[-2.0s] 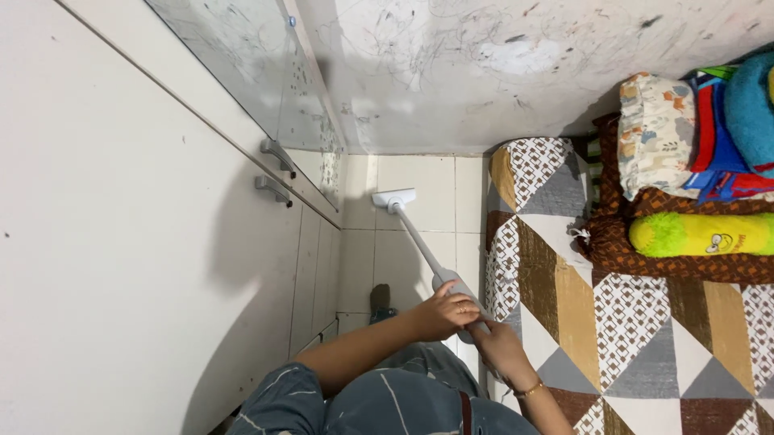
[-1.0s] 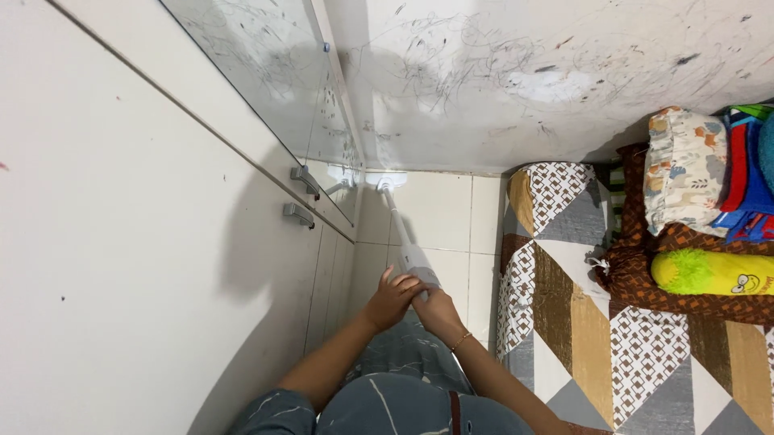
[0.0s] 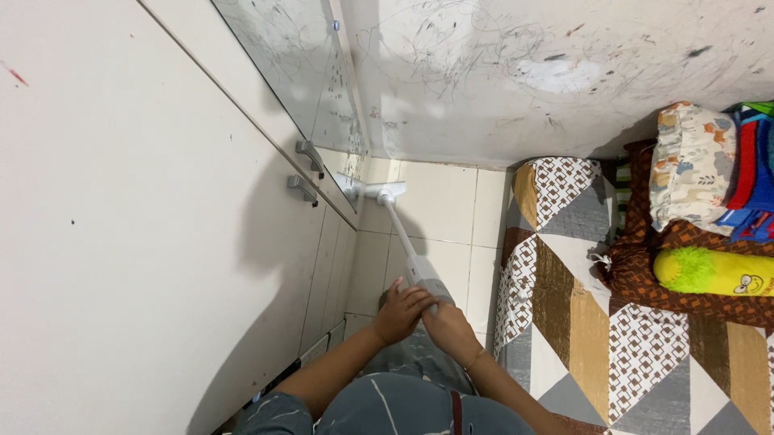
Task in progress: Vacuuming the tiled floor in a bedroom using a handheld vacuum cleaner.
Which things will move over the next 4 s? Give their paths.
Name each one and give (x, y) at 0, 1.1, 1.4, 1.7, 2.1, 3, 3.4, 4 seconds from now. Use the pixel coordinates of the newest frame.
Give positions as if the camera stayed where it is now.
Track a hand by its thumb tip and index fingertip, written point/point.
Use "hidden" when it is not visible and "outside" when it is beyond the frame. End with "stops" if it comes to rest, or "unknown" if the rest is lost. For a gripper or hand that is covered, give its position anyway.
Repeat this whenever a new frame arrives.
white stick vacuum cleaner: (415, 260) (424, 250) (417, 238) (422, 241) (421, 261) (400, 225) (420, 209) (411, 202)
left hand: (423, 310)/(435, 298) (437, 302)/(451, 290) (421, 291)/(433, 279) (433, 295)/(438, 279) (435, 318)/(443, 303) (404, 271)/(407, 254) (421, 253)/(426, 235) (415, 244)/(417, 226)
right hand: (425, 312)/(434, 311) (439, 300)/(444, 297) (423, 287)/(431, 285) (435, 292)/(438, 296) (438, 323)/(445, 316) (407, 273)/(413, 275) (423, 251)/(427, 252) (412, 238)/(419, 244)

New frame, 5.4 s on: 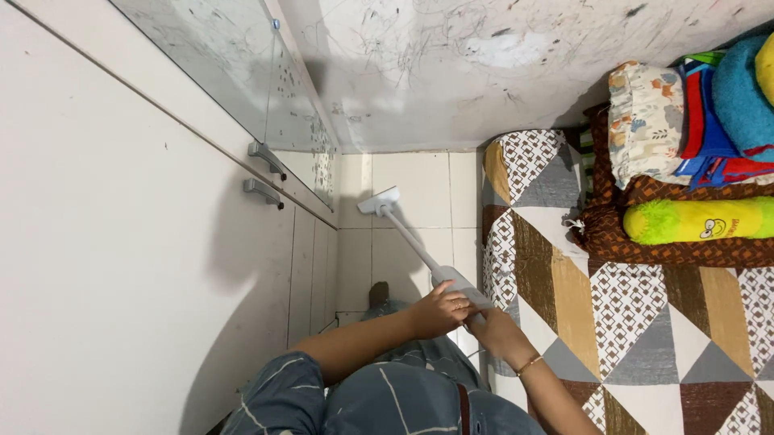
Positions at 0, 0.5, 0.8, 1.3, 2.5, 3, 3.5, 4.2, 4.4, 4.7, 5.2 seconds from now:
white stick vacuum cleaner: (437, 269) (428, 272) (421, 268) (423, 279) (411, 264) (420, 275) (402, 263) (340, 233) (357, 237) (371, 246) (380, 276)
left hand: (466, 321)/(474, 310) (459, 326)/(468, 318) (449, 320)/(459, 311) (457, 341)/(469, 332) (437, 325)/(450, 316) (446, 339)/(458, 323) (422, 326)/(434, 311) (326, 286)/(339, 273) (339, 295)/(354, 276) (373, 309)/(378, 284) (388, 342)/(390, 318)
right hand: (469, 321)/(474, 323) (458, 325)/(463, 333) (448, 321)/(456, 323) (457, 345)/(468, 340) (438, 328)/(445, 326) (447, 334)/(452, 332) (418, 316)/(420, 317) (328, 275)/(328, 282) (344, 288)/(348, 291) (373, 301)/(379, 307) (397, 325)/(398, 322)

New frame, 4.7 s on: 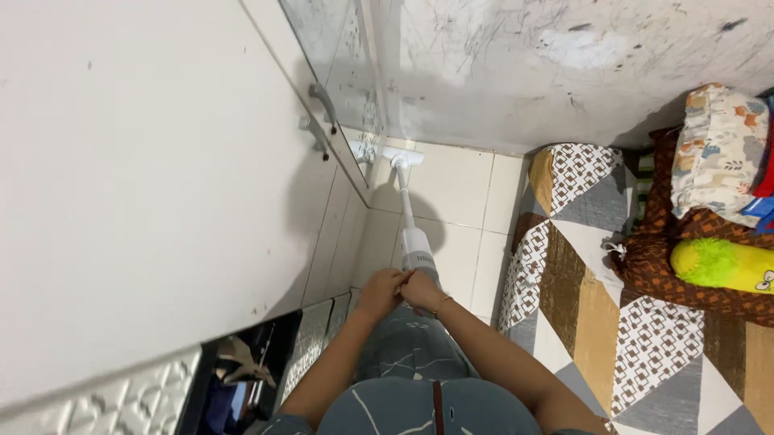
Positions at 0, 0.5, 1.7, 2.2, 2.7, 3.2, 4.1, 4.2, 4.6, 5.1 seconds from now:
white stick vacuum cleaner: (412, 232) (414, 263) (398, 302) (396, 309) (394, 327) (397, 332) (401, 252) (404, 253) (401, 281) (395, 320)
left hand: (404, 294)/(415, 269) (415, 329)/(422, 304) (409, 356)/(414, 333) (407, 369)/(414, 345) (403, 393)/(407, 374) (405, 402)/(417, 382) (396, 314)/(406, 294) (399, 313)/(407, 294) (412, 351)/(413, 324) (418, 398)/(416, 358)
right hand: (402, 287)/(405, 295) (419, 317)/(419, 315) (410, 349)/(405, 346) (406, 359)/(406, 362) (406, 382)/(408, 383) (409, 394)/(411, 391) (400, 303)/(405, 304) (401, 304)/(406, 304) (404, 340)/(411, 335) (411, 381)/(420, 382)

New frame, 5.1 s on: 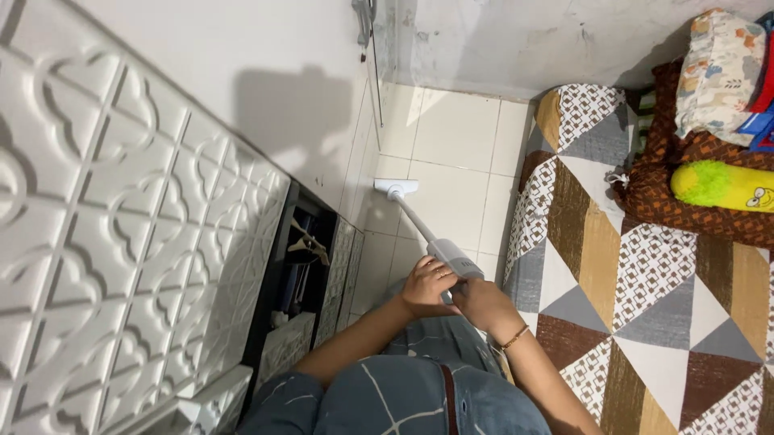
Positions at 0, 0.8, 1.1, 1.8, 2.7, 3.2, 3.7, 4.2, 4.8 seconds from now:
white stick vacuum cleaner: (435, 243) (442, 288) (447, 263) (451, 254) (479, 291) (466, 239) (452, 182) (463, 202) (478, 280)
left hand: (464, 314)/(458, 279) (475, 363)/(472, 330) (467, 335)/(466, 310) (480, 324)/(476, 294) (504, 361)/(501, 338) (480, 302)/(487, 288) (452, 245)/(453, 224) (465, 263)/(473, 258) (497, 350)/(489, 348)
right hand: (456, 298)/(464, 301) (471, 349)/(480, 347) (467, 324)/(477, 325) (473, 309)/(479, 304) (509, 354)/(517, 346) (483, 293)/(485, 293) (450, 228)/(444, 235) (464, 250)/(461, 258) (487, 346)/(480, 356)

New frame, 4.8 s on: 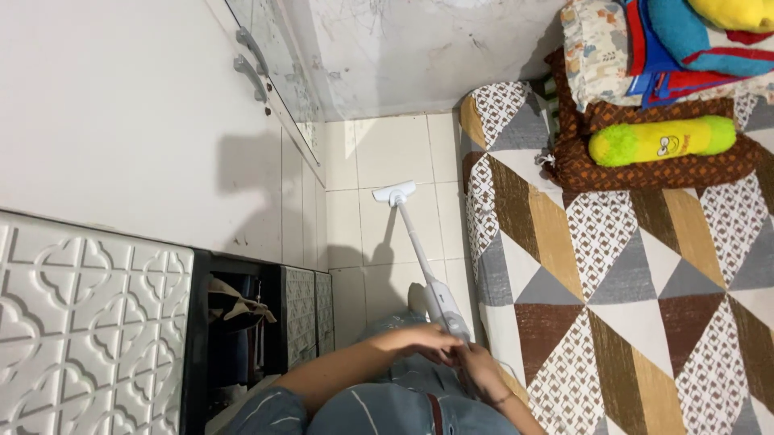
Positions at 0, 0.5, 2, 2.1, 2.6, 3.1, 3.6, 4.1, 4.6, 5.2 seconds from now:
white stick vacuum cleaner: (432, 282) (444, 320) (437, 191) (441, 201) (451, 277) (469, 327) (486, 324) (463, 230) (444, 184) (449, 207)
left hand: (464, 342)/(461, 344) (479, 384)/(468, 390) (455, 238)/(457, 240) (461, 248)/(462, 253) (479, 338)/(475, 341) (508, 395)/(495, 407) (518, 387)/(509, 403) (474, 279)/(468, 293) (445, 223)/(445, 235) (461, 247)/(469, 259)
right hand: (457, 341)/(455, 354) (475, 390)/(476, 402) (449, 239)/(441, 244) (454, 249)/(445, 255) (465, 331)/(455, 337) (491, 388)/(478, 397) (506, 384)/(493, 394) (469, 275)/(462, 281) (441, 228)/(435, 233) (446, 266)/(455, 261)

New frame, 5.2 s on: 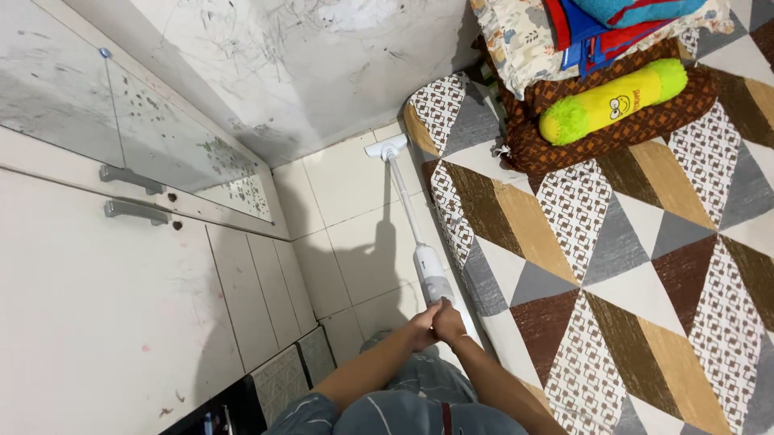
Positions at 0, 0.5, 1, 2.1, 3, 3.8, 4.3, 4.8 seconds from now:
white stick vacuum cleaner: (422, 248) (426, 237) (442, 272) (493, 400) outside outside outside (436, 426)
left hand: (441, 295)/(454, 303) (451, 288)/(457, 297) (471, 323)/(468, 326) outside outside outside outside outside
right hand: (433, 312)/(442, 302) (437, 293)/(449, 285) (453, 325)/(457, 318) outside outside outside outside outside

